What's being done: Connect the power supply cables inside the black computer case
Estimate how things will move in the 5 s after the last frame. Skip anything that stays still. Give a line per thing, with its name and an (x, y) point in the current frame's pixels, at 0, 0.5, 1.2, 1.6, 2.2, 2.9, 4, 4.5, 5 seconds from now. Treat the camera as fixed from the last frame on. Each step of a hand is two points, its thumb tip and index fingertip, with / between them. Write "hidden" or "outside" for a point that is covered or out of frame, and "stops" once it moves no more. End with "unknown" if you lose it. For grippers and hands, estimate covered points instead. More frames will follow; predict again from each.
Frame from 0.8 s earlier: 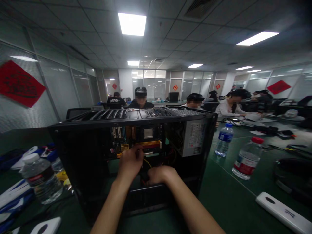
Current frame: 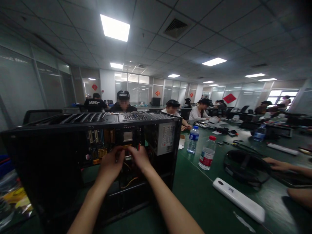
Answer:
multicolored power cable bundle with black connector: (128, 166) (132, 161) (133, 166) (128, 162) (130, 160) (128, 158) (129, 165) (129, 171) (127, 169)
left hand: (123, 151)/(125, 150) (129, 161)/(124, 172) (126, 154)/(128, 153) (125, 152)/(124, 145) (131, 147)/(127, 141) (125, 149)/(124, 139) (121, 157)/(121, 164) (124, 164)/(123, 169) (124, 161)/(121, 165)
right hand: (130, 147)/(130, 153) (138, 142)/(132, 145) (139, 142)/(133, 143) (132, 147)/(130, 141) (134, 144)/(131, 139) (130, 141)/(130, 139) (136, 148)/(136, 147) (132, 155)/(132, 155) (131, 158)/(130, 157)

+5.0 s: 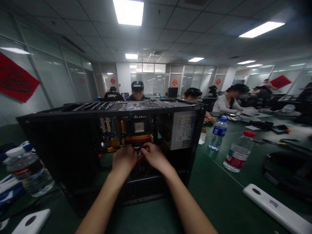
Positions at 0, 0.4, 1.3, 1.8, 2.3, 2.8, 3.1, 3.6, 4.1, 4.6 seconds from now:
right hand: (143, 149)/(142, 148) (142, 149)/(142, 150) (142, 148)/(140, 153) (142, 149)/(140, 151) (141, 148)/(141, 150) (142, 150)/(140, 152) (142, 150)/(139, 153) (142, 149)/(140, 152) (146, 149)/(144, 155) (148, 151)/(146, 152)

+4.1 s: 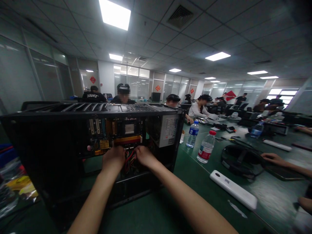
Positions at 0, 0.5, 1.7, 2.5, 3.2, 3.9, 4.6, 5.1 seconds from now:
multicolored power cable bundle with black connector: (130, 159) (130, 159) (128, 160) (129, 160) (126, 151) (136, 147) (126, 151) (126, 150)
left hand: (125, 151)/(122, 155) (124, 151)/(123, 155) (126, 157)/(130, 156) (123, 171)/(125, 170) (126, 161)/(126, 143) (122, 150)/(122, 149) (125, 132)/(126, 129) (123, 129)/(124, 126)
right hand: (135, 150)/(133, 156) (137, 152)/(135, 154) (129, 153)/(129, 155) (123, 169)/(130, 177) (123, 157)/(129, 165) (138, 128)/(137, 135) (130, 136)/(129, 130) (129, 135)/(129, 130)

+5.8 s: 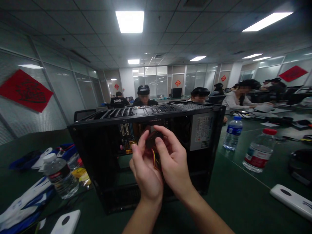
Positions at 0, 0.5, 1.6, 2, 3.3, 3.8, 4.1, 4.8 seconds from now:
multicolored power cable bundle with black connector: (153, 151) (157, 156) (165, 142) (166, 143) (165, 144) (155, 157) (158, 163) (157, 160)
left hand: (132, 145)/(146, 133) (137, 141)/(149, 134) (168, 144)/(160, 129) (163, 142)/(160, 128) (162, 146)/(158, 133) (150, 148)/(153, 145) (156, 159)/(158, 164) (152, 155)/(151, 164)
right hand: (158, 140)/(154, 128) (155, 145)/(158, 137) (169, 131)/(168, 122) (167, 130)/(165, 123) (165, 132)/(165, 127) (156, 139)/(155, 136) (157, 149)/(157, 147) (158, 146)/(158, 146)

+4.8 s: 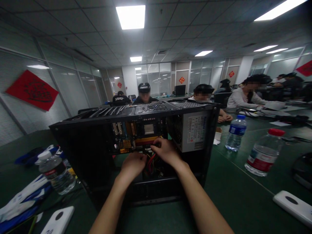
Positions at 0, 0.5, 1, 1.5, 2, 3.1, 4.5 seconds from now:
left hand: (145, 155)/(144, 164) (147, 154)/(144, 158) (147, 153)/(145, 157) (146, 161)/(148, 160) (146, 161)/(148, 160) (147, 160)/(148, 156) (149, 159)/(148, 157)
right hand: (152, 146)/(152, 146) (153, 149)/(153, 148) (154, 149)/(152, 146) (153, 150)/(154, 150) (157, 151)/(154, 156) (157, 151)/(156, 154) (152, 146)/(152, 150)

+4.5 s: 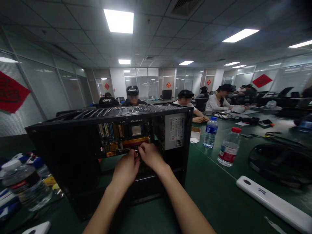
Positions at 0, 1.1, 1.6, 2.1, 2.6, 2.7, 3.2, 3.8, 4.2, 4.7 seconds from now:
multicolored power cable bundle with black connector: (139, 158) (139, 159) (143, 166) (143, 167) (141, 162) (140, 161) (136, 154) (127, 149) (126, 152) (138, 139)
left hand: (137, 160)/(136, 159) (140, 162)/(139, 163) (138, 165)/(138, 168) (141, 162)/(140, 168) (140, 156)/(140, 160) (140, 152)/(140, 154) (126, 146)/(131, 157) (121, 151)/(122, 143) (117, 145)/(120, 138) (137, 177)/(142, 168)
right hand: (140, 147)/(140, 151) (137, 149)/(136, 152) (145, 174)/(143, 175) unknown

